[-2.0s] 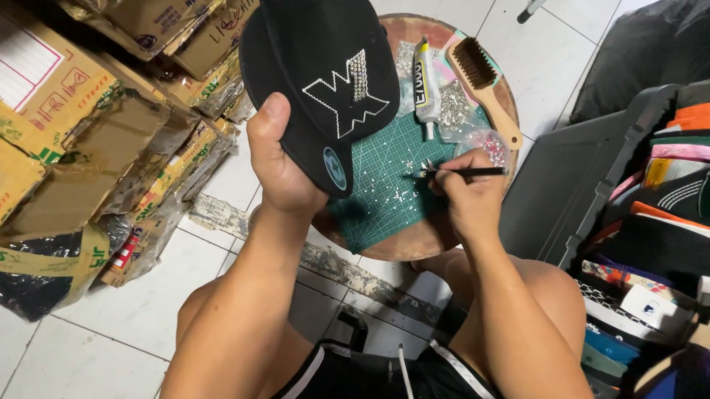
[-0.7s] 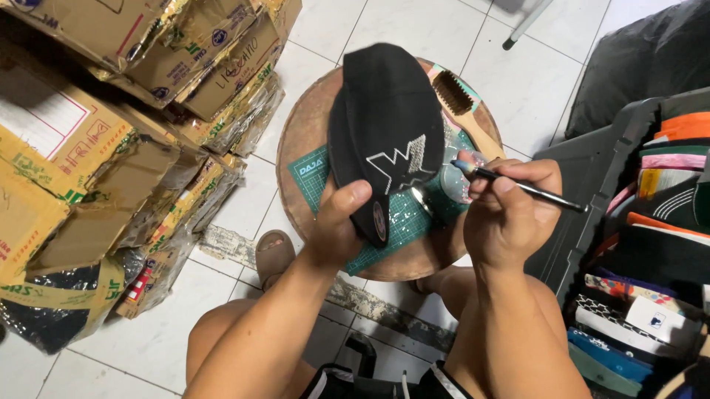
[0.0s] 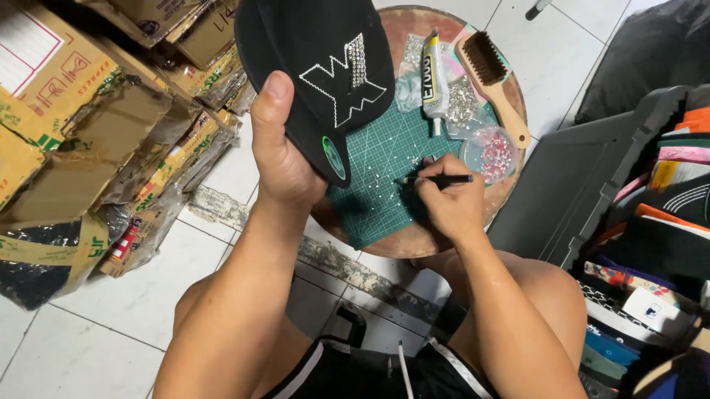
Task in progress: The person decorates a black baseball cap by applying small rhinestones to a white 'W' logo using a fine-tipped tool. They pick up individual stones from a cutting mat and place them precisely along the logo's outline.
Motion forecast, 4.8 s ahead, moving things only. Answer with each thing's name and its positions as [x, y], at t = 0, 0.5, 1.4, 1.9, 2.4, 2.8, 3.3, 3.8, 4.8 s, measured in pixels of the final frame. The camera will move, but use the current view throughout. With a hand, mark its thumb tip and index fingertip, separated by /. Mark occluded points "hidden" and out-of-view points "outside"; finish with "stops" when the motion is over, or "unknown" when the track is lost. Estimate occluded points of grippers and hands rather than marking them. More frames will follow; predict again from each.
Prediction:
black baseball cap with rhinestone logo: [316, 64] [314, 72] [364, 79] [424, 120] [428, 121] [424, 121] [425, 122] stops
black rhinestone picker pen with blue tip: [437, 180] [434, 183] [496, 162] [525, 160] [519, 168] [513, 173] [512, 177] [536, 180] [512, 183]
left hand: [277, 83]/[321, 38] [280, 87]/[328, 48] [351, 99]/[338, 40] [433, 146]/[422, 109] [440, 148]/[425, 119] [434, 151]/[415, 119] [437, 153]/[417, 120] [421, 141]/[423, 97] [408, 148]/[417, 92]
right hand: [423, 181]/[423, 181] [423, 182]/[423, 183] [493, 160]/[491, 158] [520, 157]/[521, 154] [496, 159]/[504, 162] [489, 163]/[500, 166] [484, 163]/[496, 168] [510, 166]/[523, 165] [480, 170]/[495, 173]

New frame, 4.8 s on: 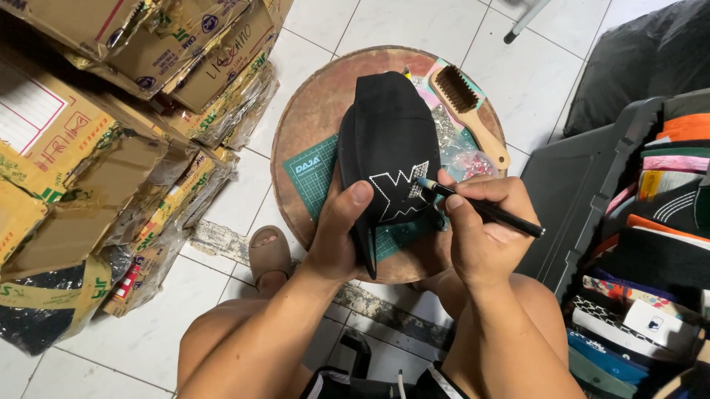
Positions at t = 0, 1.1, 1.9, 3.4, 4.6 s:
black baseball cap with rhinestone logo: [389, 157] [387, 157] [387, 155] [278, 104] [277, 113]
black rhinestone picker pen with blue tip: [480, 206] [486, 203] [483, 205] [442, 196] [427, 201]
left hand: [368, 185]/[378, 130] [363, 184]/[377, 133] [369, 191]/[376, 133] [247, 133]/[269, 94] [257, 135]/[292, 95]
right hand: [449, 195]/[464, 197] [460, 192]/[472, 194] [454, 194]/[468, 196] [428, 200]/[428, 191] [417, 203]/[416, 202]

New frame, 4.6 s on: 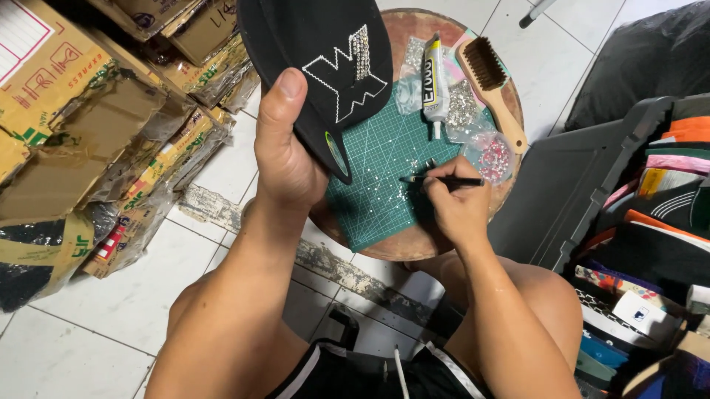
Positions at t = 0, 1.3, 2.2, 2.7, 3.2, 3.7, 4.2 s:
black baseball cap with rhinestone logo: [316, 58] [333, 68] [406, 118] [410, 121] [415, 115] stops
black rhinestone picker pen with blue tip: [443, 181] [466, 171] [505, 153] [504, 159] [504, 165] [499, 166] [508, 168]
left hand: [294, 80]/[333, 40] [320, 92]/[329, 42] [407, 132]/[402, 113] [426, 134]/[408, 118] [428, 141]/[407, 116] stops
right hand: [433, 182]/[432, 180] [457, 166]/[457, 166] [507, 151]/[501, 145] [488, 154]/[491, 152] [481, 152]/[487, 156] [476, 154]/[484, 155] [486, 154]/[492, 158]

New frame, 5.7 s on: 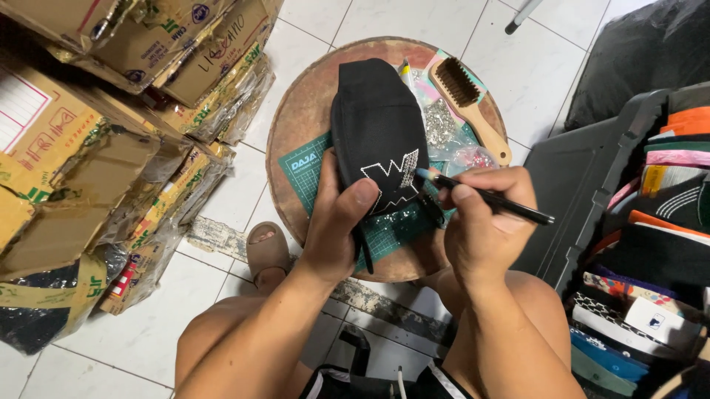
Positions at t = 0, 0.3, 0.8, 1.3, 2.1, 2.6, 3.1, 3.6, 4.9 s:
black baseball cap with rhinestone logo: [378, 144] [355, 128] [334, 119] [312, 119] [308, 122] [304, 124] [297, 131] [301, 139] [378, 157]
black rhinestone picker pen with blue tip: [485, 196] [534, 185] [489, 191] [440, 207] [451, 197] [437, 211] [438, 217] [429, 226] [497, 183]
left hand: [377, 183]/[371, 140] [323, 171]/[349, 120] [321, 157]/[308, 104] [285, 138]/[299, 101] [277, 141]/[317, 115] [275, 141]/[310, 106] [266, 146]/[306, 120] [273, 150]/[310, 128] [380, 176]/[375, 147]
right hand: [458, 183]/[470, 186] [526, 178]/[531, 169] [468, 185]/[476, 175] [426, 206]/[427, 200] [446, 201]/[445, 194] [428, 216]/[428, 210] [430, 223]/[429, 218] [419, 230]/[418, 226] [503, 181]/[492, 175]

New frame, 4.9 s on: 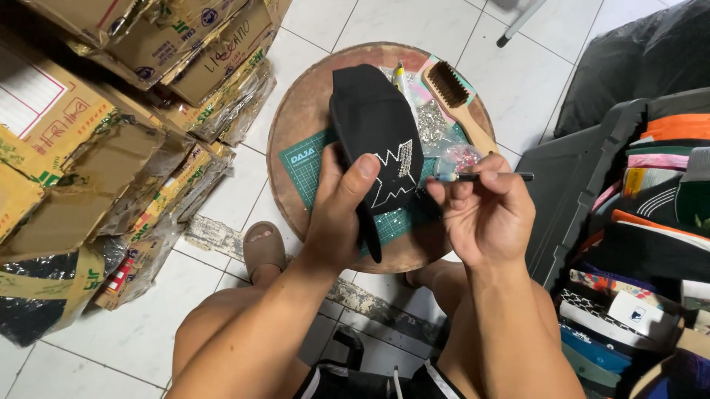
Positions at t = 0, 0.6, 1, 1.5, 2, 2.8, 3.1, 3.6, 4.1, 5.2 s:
black baseball cap with rhinestone logo: [375, 146] [387, 150] [388, 147] [389, 147] [391, 147] [387, 147] [389, 146] [373, 136] [345, 119] [305, 122]
black rhinestone picker pen with blue tip: [485, 176] [483, 182] [478, 188] [475, 190] [483, 189] [473, 191] [480, 192] [525, 191] [495, 183] [440, 190]
left hand: [377, 162]/[373, 139] [396, 166]/[385, 144] [403, 174]/[387, 145] [404, 175]/[387, 147] [403, 175]/[387, 147] [401, 177]/[387, 146] [401, 177]/[388, 145] [342, 168]/[370, 129] [330, 145]/[327, 107] [271, 135]/[291, 105]
right hand: [490, 175]/[480, 169] [469, 176]/[472, 175] [458, 181]/[465, 182] [455, 181]/[461, 182] [465, 179]/[472, 181] [453, 181]/[461, 183] [458, 182]/[467, 184] [526, 187]/[526, 181] [484, 177]/[488, 170] [420, 191]/[422, 186]

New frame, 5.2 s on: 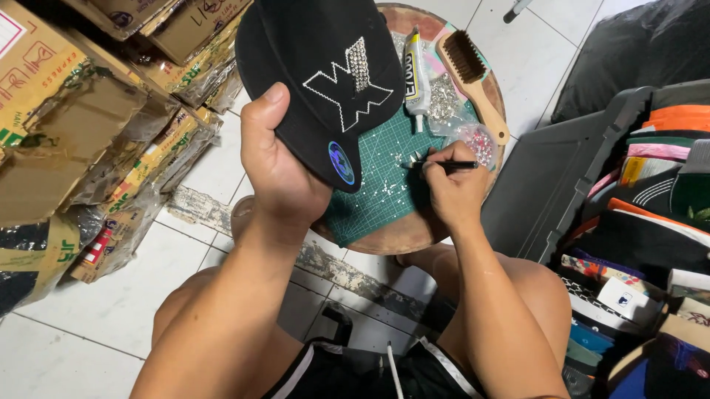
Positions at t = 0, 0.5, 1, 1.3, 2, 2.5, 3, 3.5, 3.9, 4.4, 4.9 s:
black baseball cap with rhinestone logo: [319, 73] [326, 76] [353, 78] [380, 90] [410, 118] [411, 116] [413, 116] [414, 117] [415, 116] [417, 111] [418, 110]
black rhinestone picker pen with blue tip: [446, 165] [441, 166] [499, 160] [488, 154] [504, 157] [498, 161] [495, 166] [492, 176] [499, 177] stops
left hand: [280, 87]/[304, 52] [287, 87]/[317, 54] [337, 110]/[335, 45] [388, 136]/[367, 74] [439, 160]/[405, 110] [439, 163]/[405, 114] [451, 166]/[411, 113] [450, 166]/[410, 115] [450, 168]/[410, 114] [457, 180]/[414, 113] [455, 180]/[413, 111]
right hand: [425, 165]/[427, 160] [419, 164]/[421, 159] [502, 153]/[498, 155] [513, 150]/[505, 152] [499, 152]/[498, 152] [482, 151]/[488, 156] [476, 155]/[483, 158] [473, 161]/[483, 166] stops

